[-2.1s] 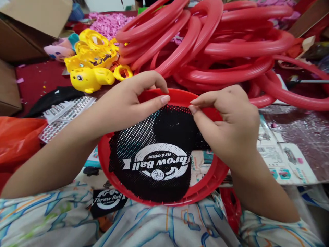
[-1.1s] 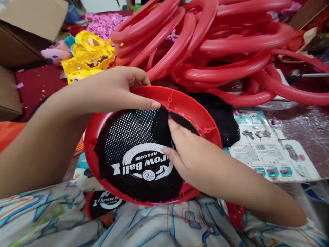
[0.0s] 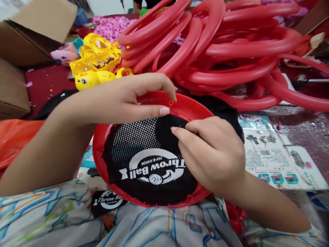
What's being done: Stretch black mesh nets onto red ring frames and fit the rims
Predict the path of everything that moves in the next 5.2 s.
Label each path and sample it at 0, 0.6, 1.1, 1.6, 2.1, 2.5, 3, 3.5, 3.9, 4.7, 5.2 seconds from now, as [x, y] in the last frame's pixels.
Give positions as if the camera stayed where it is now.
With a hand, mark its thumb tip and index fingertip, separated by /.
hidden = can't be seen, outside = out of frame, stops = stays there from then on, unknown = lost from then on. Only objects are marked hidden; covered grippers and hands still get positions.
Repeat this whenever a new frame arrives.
red ring frame: [158, 149] [159, 150] [159, 150] [160, 151] [160, 138] [163, 159] [176, 156] [175, 151] [172, 151] [171, 152] [168, 151]
black Throw Ball mesh net: [152, 161] [151, 161] [153, 159] [154, 160] [152, 145] [165, 165] [175, 158] [175, 155] [172, 155] stops
left hand: [170, 110]/[175, 102] [174, 109]/[166, 112] [176, 105]/[166, 109] [175, 105]/[167, 108] [142, 95]/[136, 97] [143, 117]/[152, 96] [170, 105]/[163, 107] [169, 109]/[163, 112] [167, 104]/[160, 109] [166, 107]/[159, 111] [163, 107]/[156, 113]
right hand: [181, 130]/[174, 133] [188, 117]/[178, 115] [190, 115]/[179, 114] [191, 111]/[182, 109] [172, 130]/[178, 118] [173, 128]/[172, 120] [182, 118]/[181, 120] [186, 113]/[175, 119] [184, 112]/[175, 112] [184, 112]/[177, 115] [189, 111]/[178, 108]

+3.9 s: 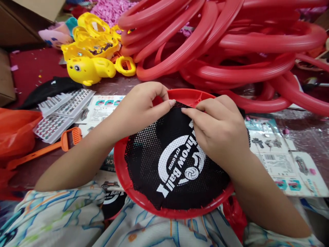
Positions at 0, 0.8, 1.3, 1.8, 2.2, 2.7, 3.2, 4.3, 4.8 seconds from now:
red ring frame: [176, 154] [175, 155] [172, 154] [173, 154] [173, 155] [170, 155] [164, 151] [168, 155] [171, 157]
black Throw Ball mesh net: [176, 158] [176, 160] [176, 160] [177, 161] [178, 161] [172, 161] [166, 160] [170, 162] [172, 164]
left hand: [173, 100]/[164, 106] [172, 104]/[163, 109] [169, 104]/[161, 110] [167, 103]/[162, 111] [170, 106]/[164, 112] [163, 104]/[157, 91] [176, 108]/[173, 88] [176, 101]/[172, 103] [183, 101]/[177, 107]
right hand: [192, 112]/[180, 111] [192, 111]/[182, 114] [200, 111]/[185, 107] [204, 106]/[191, 105] [204, 107]/[191, 110] [211, 116]/[206, 119] [192, 117]/[195, 117] [201, 107]/[198, 118] [206, 110]/[209, 124]

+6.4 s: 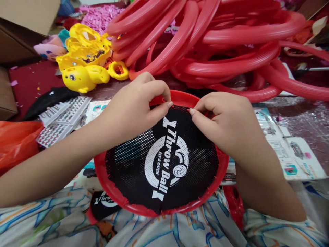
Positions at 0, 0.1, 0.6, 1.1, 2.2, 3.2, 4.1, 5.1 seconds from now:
red ring frame: [161, 153] [161, 152] [142, 152] [154, 149] [165, 152] [166, 153] [162, 154] [162, 154]
black Throw Ball mesh net: [162, 159] [162, 158] [145, 160] [156, 157] [166, 157] [167, 159] [163, 160] [164, 159]
left hand: [168, 102]/[168, 103] [165, 102]/[170, 97] [152, 105]/[147, 88] [150, 108]/[157, 87] [159, 101]/[153, 110] [160, 107]/[154, 115] [154, 110]/[163, 97] [150, 116]/[168, 112]
right hand: [194, 108]/[193, 118] [194, 107]/[192, 116] [187, 129]/[190, 135] [188, 123]/[191, 130] [187, 104]/[183, 108] [195, 110]/[188, 114] [194, 107]/[188, 110] [191, 116]/[188, 123]

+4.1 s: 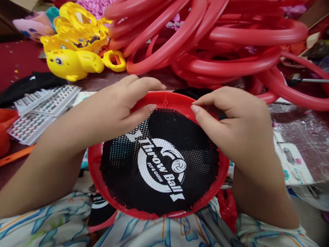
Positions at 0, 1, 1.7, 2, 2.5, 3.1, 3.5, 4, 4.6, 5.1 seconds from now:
red ring frame: [159, 155] [159, 154] [156, 153] [155, 155] [155, 163] [158, 160] [159, 160] [158, 160] [158, 160] [155, 165]
black Throw Ball mesh net: [160, 161] [161, 161] [157, 159] [155, 160] [152, 169] [155, 168] [155, 167] stops
left hand: [153, 105]/[164, 92] [149, 112]/[168, 109] [143, 106]/[161, 105] [144, 106]/[160, 107] [155, 120]/[160, 115] [162, 114]/[159, 117] [163, 108]/[158, 113] [164, 106]/[157, 112] [165, 109]/[157, 113] [159, 106]/[154, 104]
right hand: [197, 105]/[191, 109] [193, 115]/[188, 123] [180, 124]/[180, 125] [177, 126]/[179, 124] [169, 124]/[170, 128] [184, 117]/[179, 124] [187, 113]/[184, 121] [188, 113]/[188, 122] [188, 116]/[188, 125] [182, 114]/[178, 110]

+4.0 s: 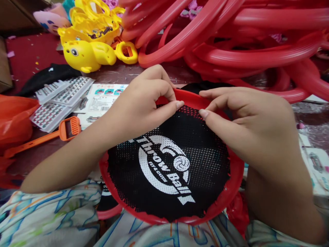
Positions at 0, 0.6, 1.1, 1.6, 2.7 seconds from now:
red ring frame: [171, 156] [170, 156] [166, 161] [162, 147] [173, 103]
black Throw Ball mesh net: [168, 163] [167, 162] [164, 162] [162, 150] [171, 99]
left hand: [180, 100]/[172, 106] [180, 103]/[171, 107] [173, 100]/[168, 98] unknown
right hand: [206, 108]/[206, 118] [205, 112]/[205, 121] [197, 110]/[193, 105] [192, 112]/[187, 101] [203, 81]/[204, 79]

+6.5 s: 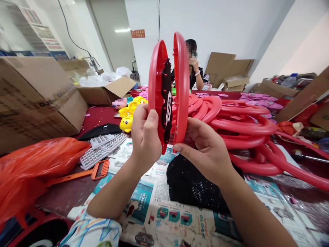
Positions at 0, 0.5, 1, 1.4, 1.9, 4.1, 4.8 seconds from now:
red ring frame: [158, 96] [167, 85] [167, 80] [167, 81] [164, 80] [172, 108] [196, 130]
black Throw Ball mesh net: [167, 102] hidden hidden hidden hidden [180, 126] [189, 148]
red ring rim: [180, 93] [181, 84] [184, 81] [183, 81] [184, 81] [179, 112] [196, 117]
left hand: [154, 105]/[160, 114] [168, 121]/[170, 115] [176, 133]/[173, 117] [174, 137]/[171, 116] [176, 138]/[174, 117] [112, 117]/[116, 107] [162, 141]/[151, 112]
right hand: [170, 146]/[177, 119] [168, 150]/[176, 120] [169, 153]/[176, 120] [167, 157]/[176, 125] [169, 160]/[176, 126] [261, 112]/[233, 104] [217, 137]/[233, 120]

